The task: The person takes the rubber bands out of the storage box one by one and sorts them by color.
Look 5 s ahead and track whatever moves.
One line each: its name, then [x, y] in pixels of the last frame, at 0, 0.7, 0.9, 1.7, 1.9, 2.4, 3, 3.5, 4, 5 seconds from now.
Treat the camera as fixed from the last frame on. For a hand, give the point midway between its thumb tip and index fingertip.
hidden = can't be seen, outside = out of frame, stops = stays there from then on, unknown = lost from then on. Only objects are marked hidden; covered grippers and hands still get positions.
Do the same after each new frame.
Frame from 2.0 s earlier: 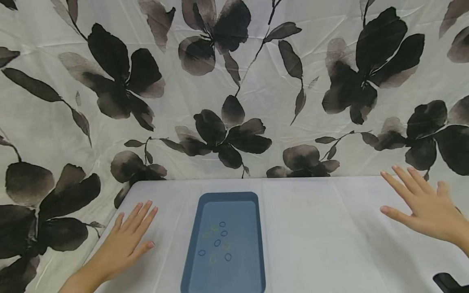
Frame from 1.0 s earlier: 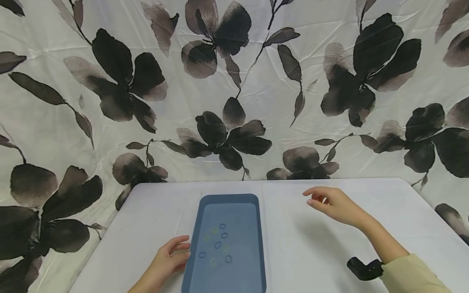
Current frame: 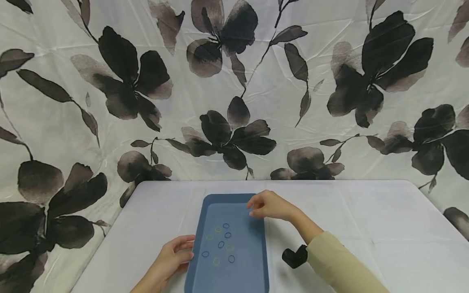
blue rubber band: [226, 225] [226, 225] [226, 225] [226, 227] [226, 227] [227, 223] [232, 215] [246, 210] [262, 205] [281, 208]
right hand: [242, 211] [219, 220] [219, 222] [221, 226] [221, 225] [221, 220] [225, 211] [239, 207] [256, 204] [275, 206]

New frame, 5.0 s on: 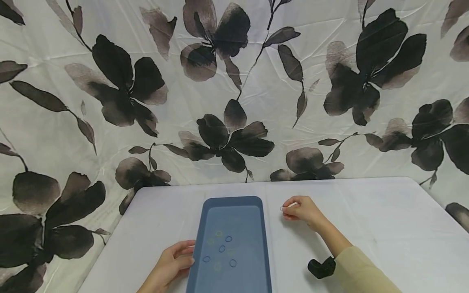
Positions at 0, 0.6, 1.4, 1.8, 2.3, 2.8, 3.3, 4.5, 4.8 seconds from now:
right hand: [274, 207] [275, 213] [272, 216] [273, 210] [256, 203] [238, 209] [223, 220] [220, 235] [220, 236]

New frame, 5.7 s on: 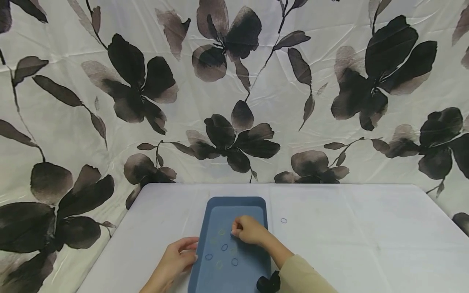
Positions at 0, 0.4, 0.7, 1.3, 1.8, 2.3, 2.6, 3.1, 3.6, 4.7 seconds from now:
blue rubber band: [232, 234] [235, 227] [240, 223] [259, 217] [281, 213] [293, 215] [294, 216] [294, 218] stops
right hand: [227, 232] [230, 225] [234, 220] [251, 214] [274, 211] [285, 212] [287, 214] [287, 216] [285, 218] [270, 207]

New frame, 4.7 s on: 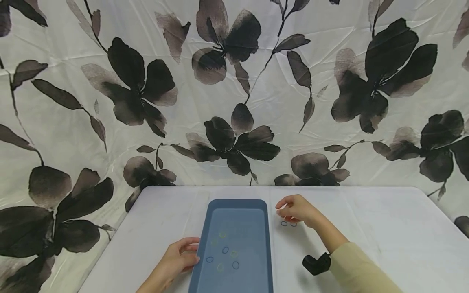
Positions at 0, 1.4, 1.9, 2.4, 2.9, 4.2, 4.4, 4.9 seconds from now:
yellow rubber band: [234, 254] [234, 254] [235, 254] [236, 255] [243, 241] [278, 225] [283, 228] [286, 236]
right hand: [270, 209] [227, 248] [229, 254] [232, 252] [237, 240] [271, 224] [275, 228] [279, 235]

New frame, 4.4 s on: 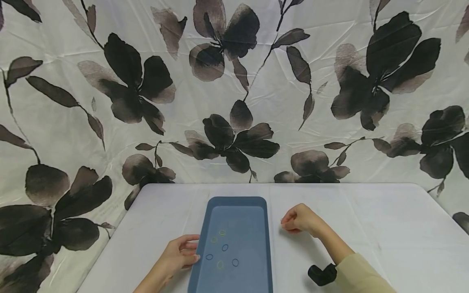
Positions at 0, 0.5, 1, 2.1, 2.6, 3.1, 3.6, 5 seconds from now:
yellow rubber band: [282, 226] [285, 234] [286, 235] hidden [285, 237] stops
blue rubber band: [235, 262] [235, 262] [235, 262] [235, 262] [235, 262] [235, 262] [235, 265] [241, 239]
right hand: [275, 225] [278, 232] [280, 230] [242, 227] [229, 243] [228, 257] [231, 263] [233, 232]

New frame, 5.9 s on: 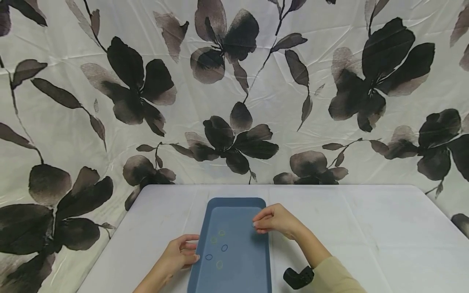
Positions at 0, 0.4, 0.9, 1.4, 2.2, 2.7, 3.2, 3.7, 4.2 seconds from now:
blue rubber band: [254, 225] [265, 223] [281, 224] [294, 229] [294, 236] [295, 229] [297, 222] stops
right hand: [247, 222] [259, 220] [275, 221] [286, 227] [286, 232] [287, 225] [290, 218] [295, 216] [282, 202]

